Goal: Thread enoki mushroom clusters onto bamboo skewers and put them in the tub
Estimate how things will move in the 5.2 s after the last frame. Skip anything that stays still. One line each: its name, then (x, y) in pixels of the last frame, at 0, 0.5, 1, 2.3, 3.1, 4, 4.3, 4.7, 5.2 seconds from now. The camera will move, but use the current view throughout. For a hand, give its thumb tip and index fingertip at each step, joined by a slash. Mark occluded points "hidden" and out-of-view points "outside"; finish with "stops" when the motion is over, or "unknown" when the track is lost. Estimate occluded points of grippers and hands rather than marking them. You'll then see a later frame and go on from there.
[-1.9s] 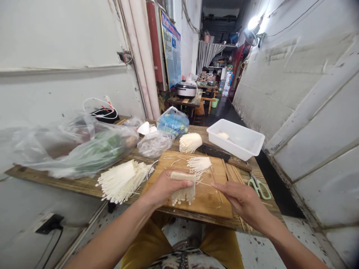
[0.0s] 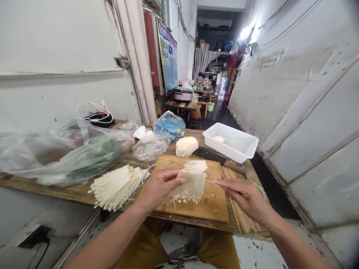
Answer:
flat enoki mushroom cluster: (191, 185) (190, 187) (194, 193) (197, 231) (196, 241) (197, 251) (197, 251) (197, 250) (194, 253)
left hand: (187, 179)/(189, 171) (187, 179)/(189, 177) (193, 184)/(194, 186) (191, 243)/(198, 225) (188, 236)/(192, 218) (191, 248)/(197, 240) (189, 244)/(194, 235) (188, 241)/(195, 237) (185, 241)/(190, 242)
right hand: (226, 186)/(212, 182) (225, 188)/(212, 184) (223, 189)/(211, 187) (220, 253)/(204, 230) (214, 253)/(201, 237) outside/(197, 239) (215, 260)/(202, 263) (215, 268)/(196, 245) outside/(190, 264)

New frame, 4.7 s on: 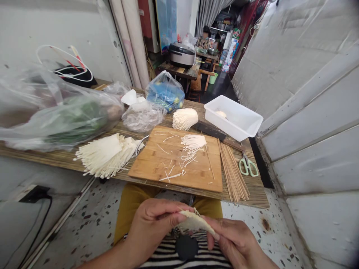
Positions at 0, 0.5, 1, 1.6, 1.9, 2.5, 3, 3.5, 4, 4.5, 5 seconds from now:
flat enoki mushroom cluster: (196, 223) (194, 227) (191, 227) (192, 228) (193, 228) (189, 210) (188, 185) (194, 169) (250, 107) (225, 106) (222, 114)
bamboo skewer: hidden hidden hidden hidden hidden (218, 212) (212, 188) (214, 170) (264, 103) (236, 106) (233, 116)
left hand: (187, 215)/(195, 214) (184, 215)/(188, 216) (176, 211)/(185, 211) (181, 214)/(188, 215) (184, 216)/(193, 217) (189, 209)/(194, 182) (194, 181)/(194, 184) (199, 165)/(198, 153) (170, 167)/(172, 160) unknown
right hand: (212, 238)/(194, 218) (208, 261)/(189, 237) (212, 246)/(190, 234) (212, 250)/(190, 236) (213, 243)/(191, 231) (212, 214)/(210, 233) (217, 192)/(206, 189) (217, 173)/(208, 178) (262, 107)/(257, 112) (232, 106)/(231, 106) (228, 110)/(230, 108)

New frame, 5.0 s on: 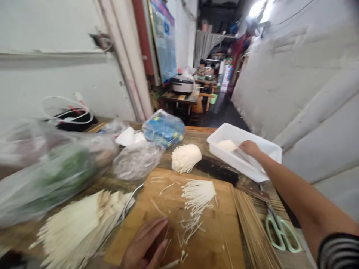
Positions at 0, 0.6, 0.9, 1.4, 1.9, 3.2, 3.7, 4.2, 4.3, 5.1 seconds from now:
flat enoki mushroom cluster: hidden hidden hidden hidden hidden (81, 219) (81, 219) (72, 223) (72, 221) (67, 227)
bamboo skewer: hidden hidden hidden hidden hidden (149, 248) (118, 211) (118, 206) (118, 205) (121, 203)
left hand: (163, 248)/(167, 227) (178, 263)/(185, 228) (168, 209)/(169, 188) (130, 221)/(131, 200) (98, 233)/(97, 198) (83, 224)/(101, 193) (80, 220)/(99, 197) (69, 223)/(82, 204) (70, 225)/(87, 204) (65, 235)/(77, 222)
right hand: (233, 142)/(234, 140) (257, 234)/(258, 237) (259, 251)/(259, 255) (254, 241)/(256, 250) (264, 240)/(266, 243) outside (92, 233)/(98, 231) (92, 227)/(100, 224) (92, 227)/(99, 223) (97, 222)/(103, 218)

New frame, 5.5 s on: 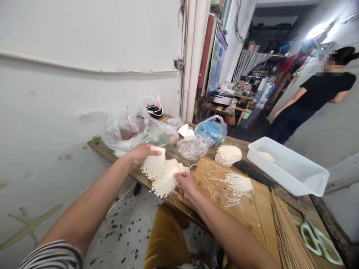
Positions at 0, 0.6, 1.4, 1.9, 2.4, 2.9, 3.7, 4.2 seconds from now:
flat enoki mushroom cluster: (154, 161) (171, 153) (241, 200) (250, 199) (254, 201) (246, 198) (225, 189) (225, 190)
bamboo skewer: (186, 169) (202, 159) (263, 192) (284, 200) (295, 203) (280, 211) (292, 216) (292, 217)
left hand: (162, 154)/(163, 154) (178, 144)/(177, 142) (264, 199)/(256, 188) (264, 200)/(262, 195) (276, 216)/(273, 201) (270, 197)/(267, 192) (243, 184)/(240, 181) (245, 185)/(242, 183)
right hand: (175, 172)/(175, 173) (197, 167)/(196, 167) (252, 199)/(255, 205) (267, 202)/(264, 205) (274, 206)/(270, 211) (269, 211)/(262, 202) (319, 236)/(296, 218) (324, 239)/(297, 220)

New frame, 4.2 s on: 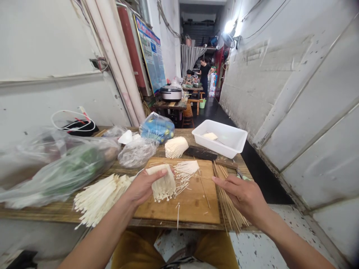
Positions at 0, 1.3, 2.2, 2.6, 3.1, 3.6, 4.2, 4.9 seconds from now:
flat enoki mushroom cluster: (163, 182) (172, 187) (175, 193) (177, 193) (176, 191) (178, 194) (180, 198) (180, 228)
bamboo skewer: (210, 179) (206, 188) (205, 189) (204, 187) (205, 186) (207, 188) (204, 189) (200, 215)
left hand: (169, 171)/(172, 169) (181, 190)/(184, 184) (183, 193)/(185, 187) (185, 191)/(187, 184) (176, 186)/(180, 181) (178, 189)/(183, 184) (184, 191)/(188, 187) (177, 236)/(187, 226)
right hand: (227, 184)/(213, 180) (222, 195)/(208, 188) (220, 195)/(206, 190) (218, 194)/(203, 188) (221, 193)/(204, 186) (223, 197)/(205, 190) (219, 194)/(203, 192) (218, 233)/(198, 219)

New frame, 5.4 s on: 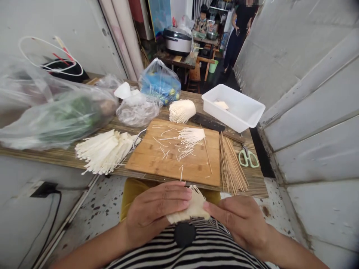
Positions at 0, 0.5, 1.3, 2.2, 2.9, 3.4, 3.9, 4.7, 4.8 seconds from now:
flat enoki mushroom cluster: (190, 208) (183, 217) (183, 225) (185, 226) (185, 224) (186, 215) (184, 191) (186, 191) (187, 191)
bamboo skewer: hidden hidden hidden hidden (228, 223) (216, 198) (208, 180) (211, 182) (211, 182)
left hand: (182, 216)/(195, 208) (173, 230)/(187, 221) (169, 244)/(177, 231) (169, 244)/(184, 233) (173, 236)/(188, 230) (182, 213)/(187, 209) (188, 178)/(192, 174) (189, 174)/(194, 173) (189, 174)/(194, 172)
right hand: (222, 221)/(203, 205) (221, 236)/(198, 214) (223, 245)/(200, 221) (221, 248)/(199, 222) (220, 240)/(198, 219) (219, 220)/(197, 204) (211, 187)/(199, 179) (214, 188)/(201, 184) (214, 186)/(201, 185)

